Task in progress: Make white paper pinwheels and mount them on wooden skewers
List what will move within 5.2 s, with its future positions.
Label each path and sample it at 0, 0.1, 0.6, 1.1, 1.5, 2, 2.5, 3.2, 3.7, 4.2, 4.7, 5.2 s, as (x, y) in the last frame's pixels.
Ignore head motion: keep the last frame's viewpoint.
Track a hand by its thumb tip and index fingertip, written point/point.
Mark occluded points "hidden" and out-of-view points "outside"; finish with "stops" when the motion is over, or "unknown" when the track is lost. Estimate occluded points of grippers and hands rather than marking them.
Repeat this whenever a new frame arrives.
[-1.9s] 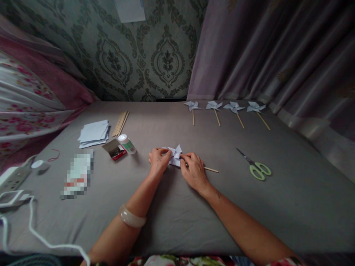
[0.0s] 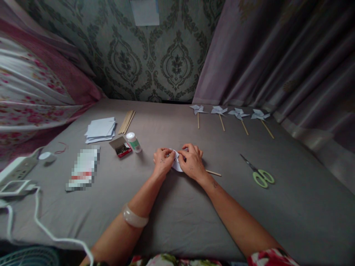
white paper pinwheel on a wooden skewer: (177, 160) (177, 161) (177, 161) (178, 160) (179, 159) (180, 160) (184, 143) (173, 119) (180, 122) (182, 122) (182, 125) (187, 127)
left hand: (173, 152)/(174, 153) (173, 151)/(174, 154) (170, 151)/(172, 153) (171, 158)/(174, 156) (171, 162)/(175, 159) (174, 164)/(174, 159) (166, 146)/(164, 144) (179, 150)/(180, 148) (179, 153)/(179, 151) (181, 154)/(181, 153) (183, 155)/(183, 156) (184, 156)/(185, 156)
right hand: (180, 155)/(176, 154) (180, 156)/(176, 155) (182, 158)/(181, 159) (177, 166)/(177, 168) (180, 164)/(180, 166) (188, 165)/(188, 163) (195, 162)/(194, 163) (173, 142)/(174, 143) (196, 136)/(193, 121) (197, 138)/(198, 123) (201, 136)/(199, 121) (203, 135)/(201, 118)

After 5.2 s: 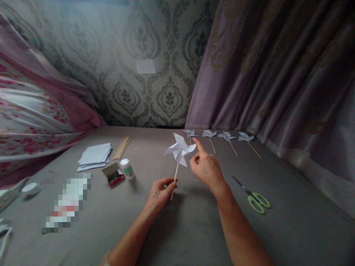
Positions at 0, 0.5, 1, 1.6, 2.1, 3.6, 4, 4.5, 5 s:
white paper pinwheel on a wooden skewer: (180, 152) (166, 147) (157, 147) (171, 139) (174, 136) stops
left hand: (178, 182)/(179, 182) (172, 177)/(172, 176) (167, 171)/(166, 171) (163, 171)/(163, 170) (163, 173)/(164, 172) stops
right hand: (195, 160)/(191, 144) (174, 182)/(177, 190) (166, 182)/(165, 184) (171, 160)/(172, 160) (172, 152)/(173, 150) (174, 150)/(173, 149) (174, 149)/(173, 148) (174, 149)/(173, 149) (173, 156)/(173, 153)

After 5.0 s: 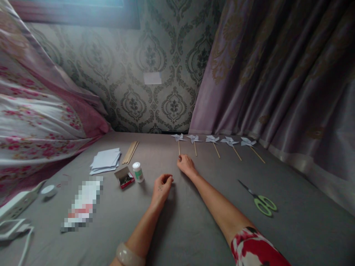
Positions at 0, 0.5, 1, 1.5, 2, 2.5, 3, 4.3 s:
square white paper sheet: (105, 159) (105, 159) (105, 159) (105, 159) (105, 159) (107, 160) (108, 159) (116, 140)
left hand: (172, 177)/(173, 176) (175, 183)/(178, 181) (135, 166)/(139, 164) (87, 167)/(90, 166) (108, 168)/(110, 163) (110, 169)/(112, 163) (111, 166)/(111, 165) (104, 155)/(103, 151)
right hand: (179, 160)/(178, 158) (184, 186)/(182, 184) (188, 192)/(183, 186) (188, 192)/(182, 186) (188, 192)/(182, 186) (188, 192)/(181, 185) (188, 192)/(181, 185) (187, 190)/(180, 183)

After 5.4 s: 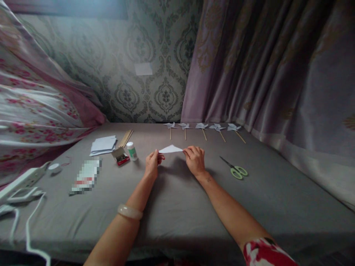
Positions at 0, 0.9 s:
left hand: (161, 148)/(162, 154) (173, 155)/(168, 158)
right hand: (184, 152)/(182, 152) (173, 157)/(172, 161)

